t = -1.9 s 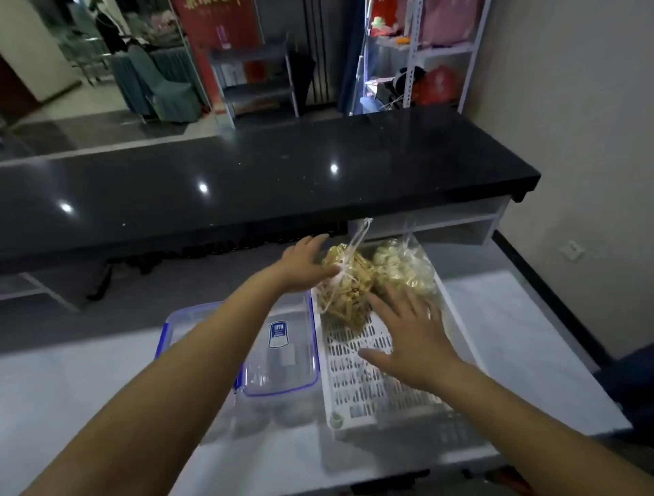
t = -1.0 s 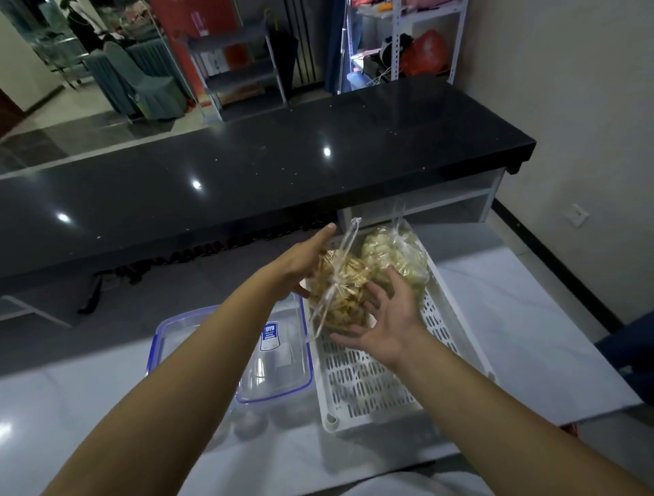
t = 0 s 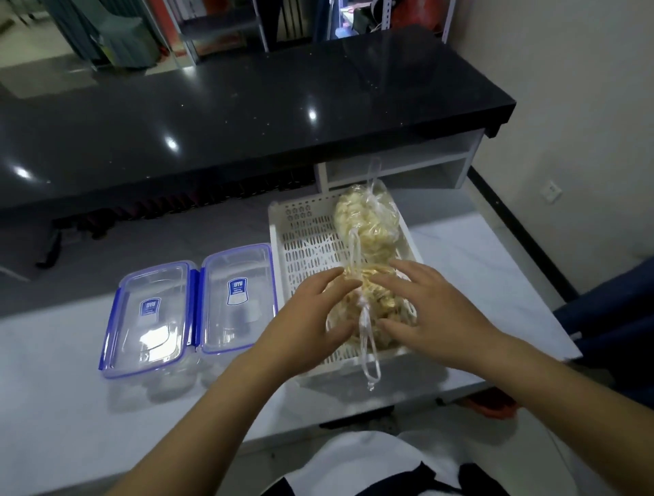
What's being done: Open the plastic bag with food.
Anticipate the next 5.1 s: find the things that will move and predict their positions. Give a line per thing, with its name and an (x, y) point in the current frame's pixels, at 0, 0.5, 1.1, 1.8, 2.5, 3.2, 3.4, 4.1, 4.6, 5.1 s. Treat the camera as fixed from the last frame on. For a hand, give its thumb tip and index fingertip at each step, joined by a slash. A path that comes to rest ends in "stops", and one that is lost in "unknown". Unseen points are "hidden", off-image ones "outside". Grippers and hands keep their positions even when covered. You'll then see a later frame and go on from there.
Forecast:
clear plastic bag of pale round food: (367, 221) (367, 221) (367, 221) (367, 221) (367, 221) (367, 221) (367, 221) (367, 221) (371, 221) (346, 244)
left hand: (356, 318)/(361, 278) (366, 296)/(360, 288) (313, 284)/(311, 280) (327, 309)/(324, 305) (295, 274)/(302, 283) (289, 303)/(314, 250) (298, 325)/(319, 267) (347, 223)/(340, 186) (370, 208)/(361, 184) (329, 255)/(328, 233)
right hand: (377, 316)/(367, 269) (385, 302)/(381, 298) (400, 275)/(395, 271) (416, 286)/(426, 283) (424, 247)/(423, 247) (444, 204)/(434, 187) (441, 243)/(431, 207) (400, 226)/(402, 183) (368, 239)/(365, 206) (363, 271)/(341, 253)

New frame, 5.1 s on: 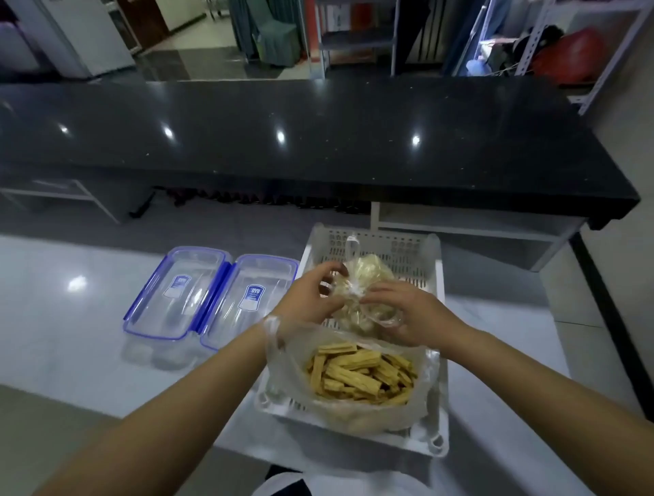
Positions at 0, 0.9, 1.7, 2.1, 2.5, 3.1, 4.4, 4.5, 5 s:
clear plastic bag of pale round food: (365, 294) (367, 297) (375, 289) (369, 291) (370, 289) (361, 266) stops
left hand: (344, 298)/(350, 276) (349, 284)/(344, 282) (338, 248)/(334, 255) (306, 228)/(310, 230) (316, 218)/(322, 222) (309, 162)/(324, 156) (268, 322)/(259, 265) (236, 330)/(223, 276) (131, 324)/(124, 290)
right hand: (372, 329)/(358, 300) (381, 288)/(387, 290) (418, 247)/(414, 247) (481, 231)/(469, 251) (379, 277)/(377, 228) (432, 158)/(432, 165) (307, 285)/(298, 218) (242, 295)/(241, 228) (88, 338)/(119, 280)

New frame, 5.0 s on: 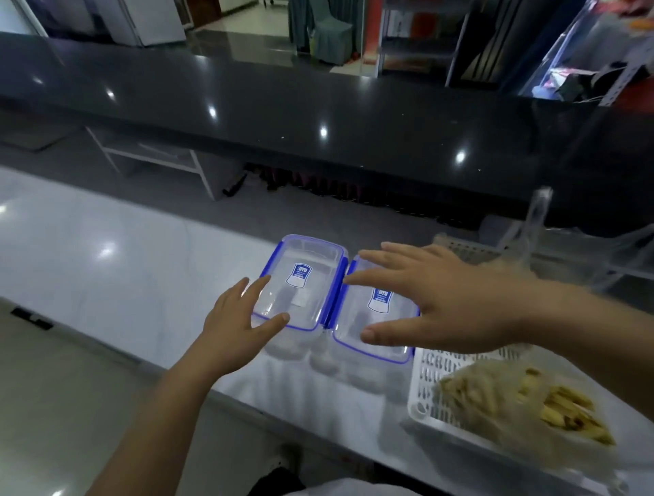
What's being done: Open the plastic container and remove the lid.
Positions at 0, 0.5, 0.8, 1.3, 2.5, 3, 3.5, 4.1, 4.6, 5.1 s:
clear plastic container with blue latches: (299, 292) (299, 292) (293, 293) (205, 318) stops
clear lid with blue rim: (298, 281) (298, 281) (295, 281) (204, 308) (201, 314) (191, 313) (178, 293) (148, 247) (131, 255) (124, 269)
left hand: (286, 312)/(268, 274) (268, 288)/(266, 267) (257, 291)/(260, 275) (155, 332)/(161, 307) (135, 339)/(147, 313) (165, 335)/(162, 299) (146, 331)/(139, 283) (94, 257)/(99, 234) (81, 266)/(83, 255) (85, 278)/(86, 269)
right hand: (362, 332)/(338, 270) (283, 343)/(300, 293) (271, 352)/(290, 306) (229, 304)/(249, 282) (244, 319)/(254, 302) (177, 380)/(213, 301) (181, 359)/(197, 286) (129, 256)/(150, 242) (168, 312)/(200, 273) (178, 370)/(204, 320)

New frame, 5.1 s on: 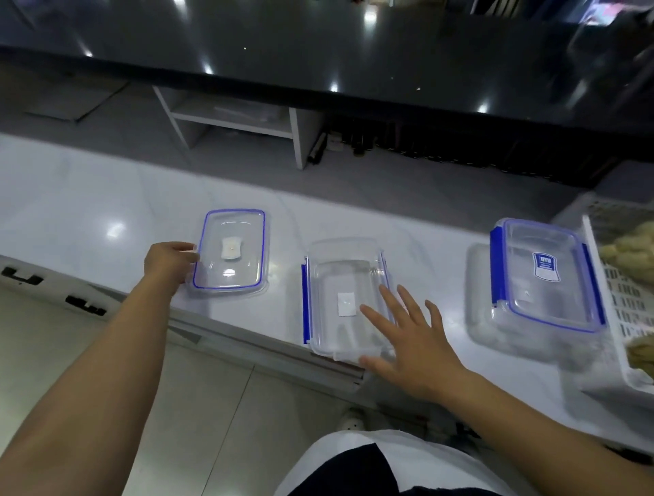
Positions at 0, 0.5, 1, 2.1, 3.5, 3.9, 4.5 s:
clear plastic container with blue latches: (346, 300) (346, 300) (347, 288) (352, 220) stops
clear plastic container with blue latches: (543, 285) (543, 285) (543, 285) (487, 308) (438, 352) stops
clear lid with blue rim: (548, 273) (548, 273) (548, 273) (494, 296) (450, 346) (450, 341) (503, 265)
left hand: (200, 262)/(194, 252) (373, 265)/(359, 222) (385, 354)/(389, 270) (453, 298)/(436, 272) (402, 413)/(414, 320) (409, 400)/(412, 316) (419, 275)/(432, 243)
right hand: (360, 353)/(363, 300) (431, 331)/(448, 283) (499, 329)/(524, 291) (531, 314)/(542, 286) (463, 439)/(486, 350) (460, 425)/(468, 354) (559, 273)/(556, 256)

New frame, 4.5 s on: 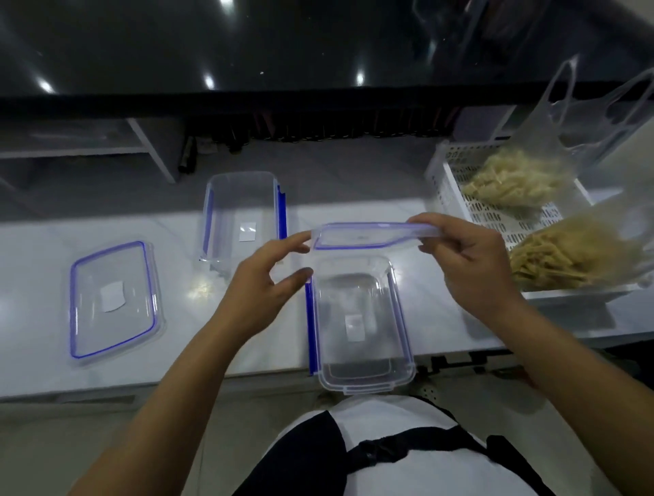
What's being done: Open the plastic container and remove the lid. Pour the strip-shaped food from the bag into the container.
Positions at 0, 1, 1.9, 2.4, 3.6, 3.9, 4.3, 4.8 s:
clear plastic container with blue latches: (242, 225) (242, 225) (242, 225) (242, 225) (261, 251) outside stops
clear lid with blue rim: (376, 235) (344, 191) (362, 187) stops
left hand: (308, 267)/(310, 233) (317, 197)/(314, 185) (378, 291)/(355, 247) (390, 313)/(360, 251) (293, 271)/(228, 237) (331, 277)/(277, 228) (500, 284)/(471, 211) outside
right hand: (419, 230)/(411, 216) (380, 313)/(370, 278) (396, 246)/(393, 216) (387, 311)/(391, 254) (379, 310)/(379, 255) (393, 302)/(397, 244) (593, 287)/(626, 229) outside

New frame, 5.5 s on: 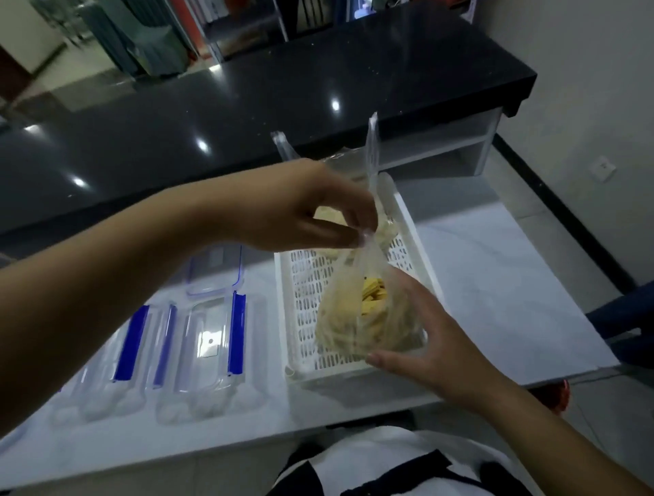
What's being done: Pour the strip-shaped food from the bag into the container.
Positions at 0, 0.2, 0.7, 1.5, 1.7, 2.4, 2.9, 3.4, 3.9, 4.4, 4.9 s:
clear plastic bag of yellow food strips: (368, 310) (362, 305) (361, 310) (364, 300) (337, 280) (285, 295) (251, 304) (277, 311) (287, 327) (282, 320) (274, 313)
left hand: (366, 236)/(380, 235) (339, 216)/(355, 217) (334, 253)/(370, 194) (337, 203)/(343, 209) (281, 170)/(293, 173) unknown
right hand: (366, 360)/(379, 267) (358, 345)/(366, 252) (347, 334)/(352, 262) (367, 337)/(389, 245) (376, 291)/(381, 236) unknown

